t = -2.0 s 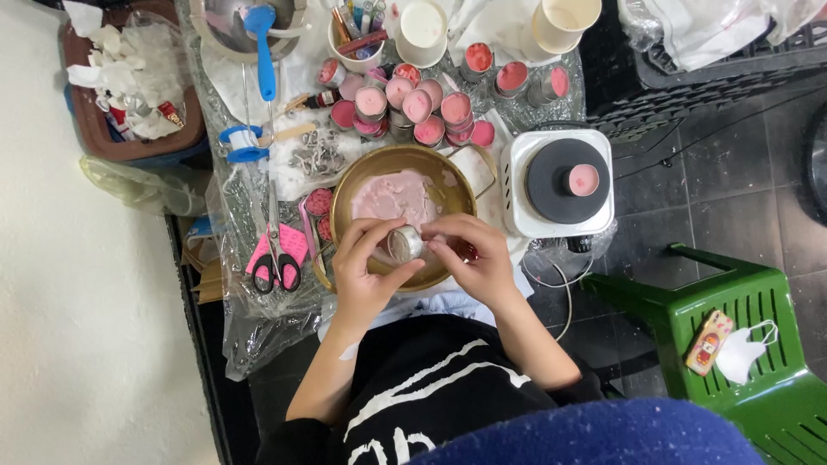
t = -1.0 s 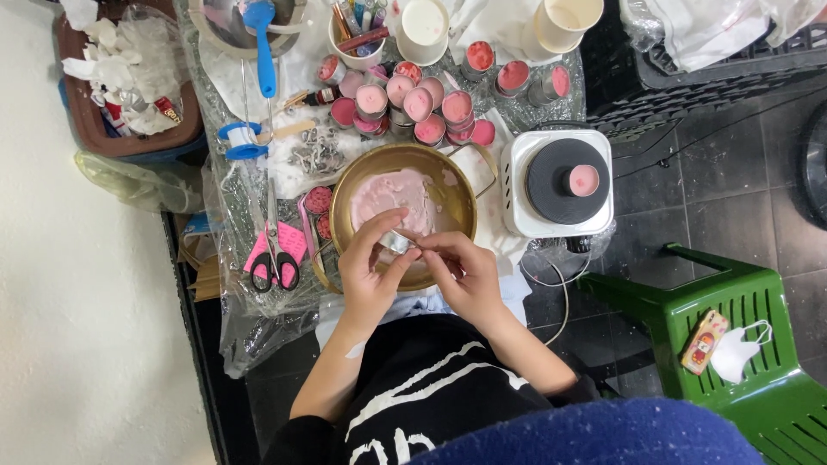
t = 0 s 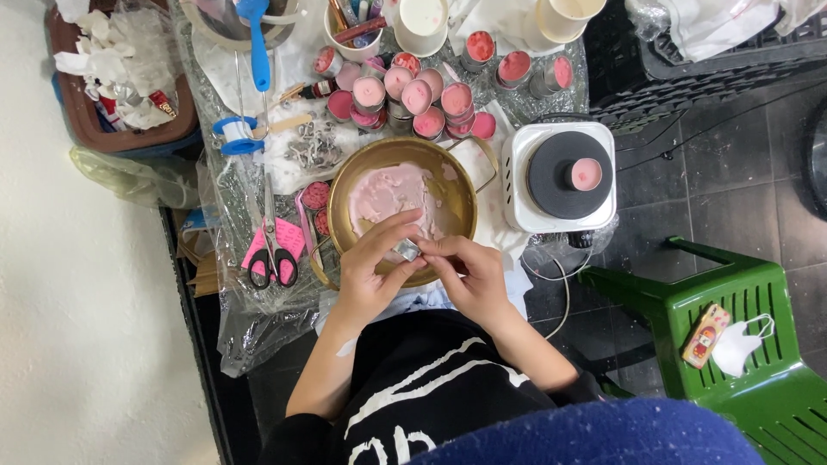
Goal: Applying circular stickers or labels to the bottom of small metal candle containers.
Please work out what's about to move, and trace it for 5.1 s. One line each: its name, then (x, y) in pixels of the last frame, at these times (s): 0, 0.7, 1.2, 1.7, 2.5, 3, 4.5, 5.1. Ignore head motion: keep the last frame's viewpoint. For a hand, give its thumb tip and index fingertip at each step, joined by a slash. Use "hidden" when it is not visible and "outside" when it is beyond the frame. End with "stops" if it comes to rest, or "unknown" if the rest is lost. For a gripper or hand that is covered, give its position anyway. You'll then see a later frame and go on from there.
pink tealight candle in metal tin: (406, 248) (401, 240) (402, 240) (402, 238) (398, 248) (415, 247) (587, 214) (614, 197)
left hand: (422, 258)/(415, 223) (419, 259)/(394, 220) (421, 258)/(395, 218) (409, 256)/(401, 214) (423, 255)/(394, 228) (408, 255)/(402, 227) (445, 245)/(438, 207) (443, 244)/(440, 214)
right hand: (432, 255)/(426, 244) (428, 255)/(432, 238) (435, 233)/(434, 228) (444, 232)/(428, 224) (433, 233)/(431, 216) (407, 266)/(416, 223) (545, 226)/(572, 194) (579, 206)/(613, 178)

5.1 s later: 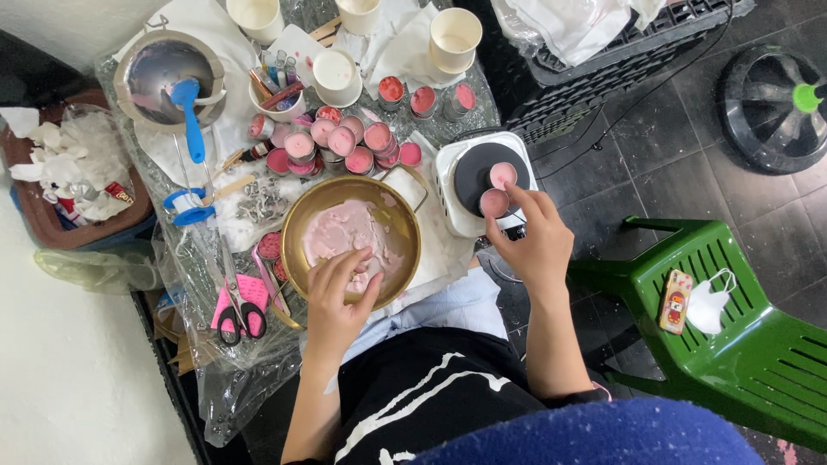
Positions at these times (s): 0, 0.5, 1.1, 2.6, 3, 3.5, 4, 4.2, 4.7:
pink tealight candle in metal tin: (494, 203) (488, 194) (390, 251) (481, 196) stops
pink tealight candle in metal tin: (341, 139) (341, 139) (341, 139) (341, 139) (341, 139) (341, 139) (334, 197) (331, 246) (348, 258)
left hand: (380, 277)/(367, 250) (381, 275)/(369, 249) (388, 269)/(374, 252) (338, 251)/(333, 245) (328, 251)/(321, 243) (350, 195)/(327, 160) (350, 220)/(331, 182) (344, 268)/(326, 229) (343, 276)/(346, 231)
right hand: (489, 216)/(506, 186) (494, 204)/(500, 198) (410, 260)/(410, 254) (516, 242)/(555, 225) (535, 235)/(549, 225) (460, 247)/(462, 237) (397, 243)/(396, 233) (390, 251)/(385, 242) (383, 261)/(372, 251)

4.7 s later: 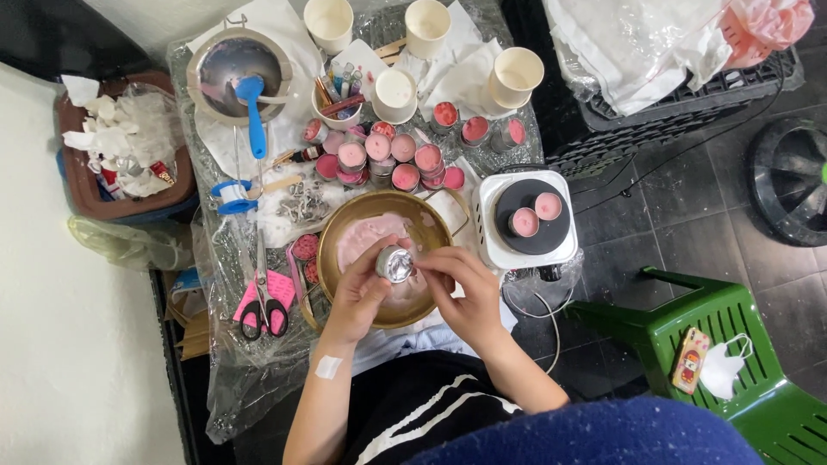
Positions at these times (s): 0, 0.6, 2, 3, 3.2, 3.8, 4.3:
left hand: (386, 281)/(392, 237) (399, 283)/(402, 240) (405, 289)/(389, 249) (404, 286)/(386, 242) (403, 286)/(390, 245) (403, 285)/(400, 260) (408, 289)/(391, 256)
right hand: (427, 272)/(420, 260) (427, 274)/(417, 266) (417, 276)/(413, 259) (415, 286)/(414, 278) (418, 286)/(413, 277) (418, 282)/(412, 275) (419, 288)/(416, 281)

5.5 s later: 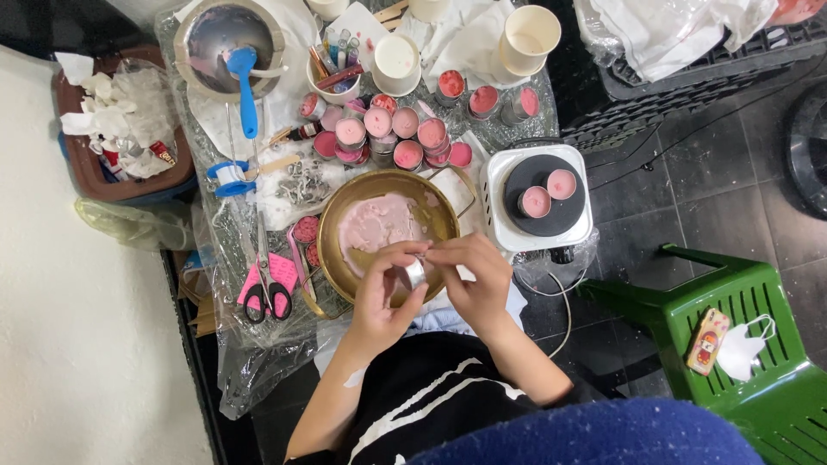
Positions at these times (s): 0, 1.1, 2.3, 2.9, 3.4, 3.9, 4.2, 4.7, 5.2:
pink tealight candle in metal tin: (412, 273) (388, 262) (399, 258) (404, 264) (403, 267) (396, 267) (392, 265) (390, 263) (385, 263)
left hand: (425, 288)/(413, 261) (406, 280)/(387, 244) (411, 272)/(396, 235) (421, 280)/(402, 246) (419, 281)/(402, 250) (414, 287)/(390, 247) (412, 286)/(387, 247) (401, 280)/(389, 245) (400, 278)/(384, 244)
right hand: (435, 257)/(434, 253) (433, 252)/(420, 224) (423, 267)/(419, 261) (433, 249)/(420, 237) (425, 265)/(424, 256) (439, 256)/(425, 237) (431, 261)/(421, 250) (412, 261)/(416, 253) (426, 251)/(410, 233)

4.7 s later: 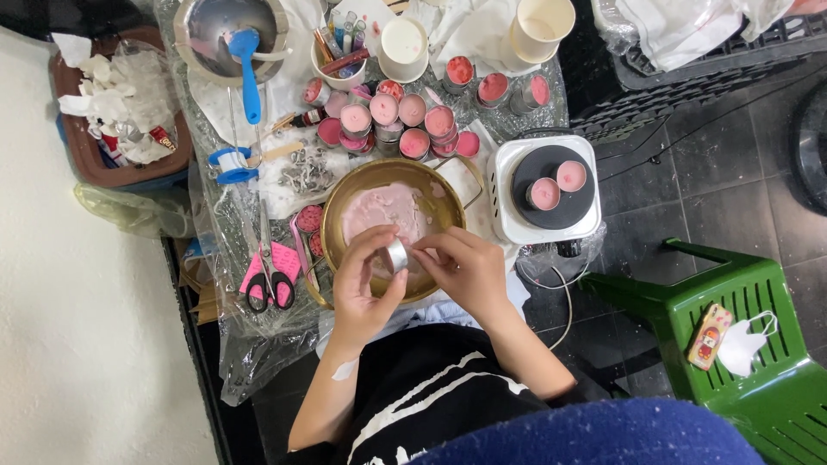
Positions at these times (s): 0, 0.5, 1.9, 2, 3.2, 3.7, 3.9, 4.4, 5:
right hand: (416, 254)/(420, 246) (430, 245)/(414, 226) (421, 263)/(416, 258) (420, 262)/(416, 258) (419, 260)/(417, 256) (432, 248)/(422, 239) (430, 251)/(427, 244) (432, 258)/(424, 247) (437, 254)/(434, 246)

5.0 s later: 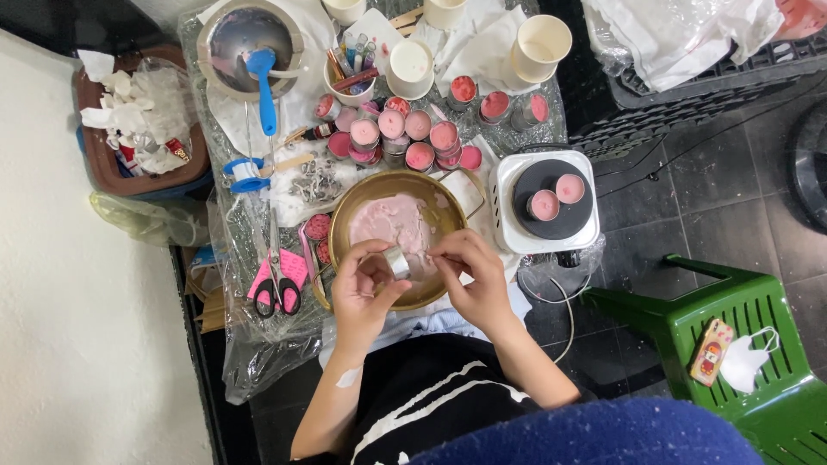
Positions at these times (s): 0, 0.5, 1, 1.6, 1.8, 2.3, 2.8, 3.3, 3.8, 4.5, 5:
pink tealight candle in metal tin: (395, 262) (395, 263) (388, 262) (398, 262) (398, 262) (407, 265) (406, 265) (412, 272) (415, 258) (414, 263) (394, 259)
left hand: (410, 285)/(386, 248) (408, 284)/(387, 243) (379, 283)/(389, 245) (370, 263)/(399, 242) (375, 265)/(399, 242) (391, 270)/(409, 244) (390, 273)/(405, 239) (399, 282)/(416, 249) (410, 279)/(404, 238) (404, 278)/(405, 263) (395, 272)/(381, 245)
right hand: (439, 259)/(435, 252) (437, 258)/(435, 249) (420, 284)/(421, 279) (424, 282)/(419, 273) (423, 284)/(417, 275) (426, 279)/(425, 270) (440, 264)/(439, 256) (438, 265)/(439, 261) (422, 276)/(430, 237) (413, 286)/(425, 246) (447, 268)/(412, 245)

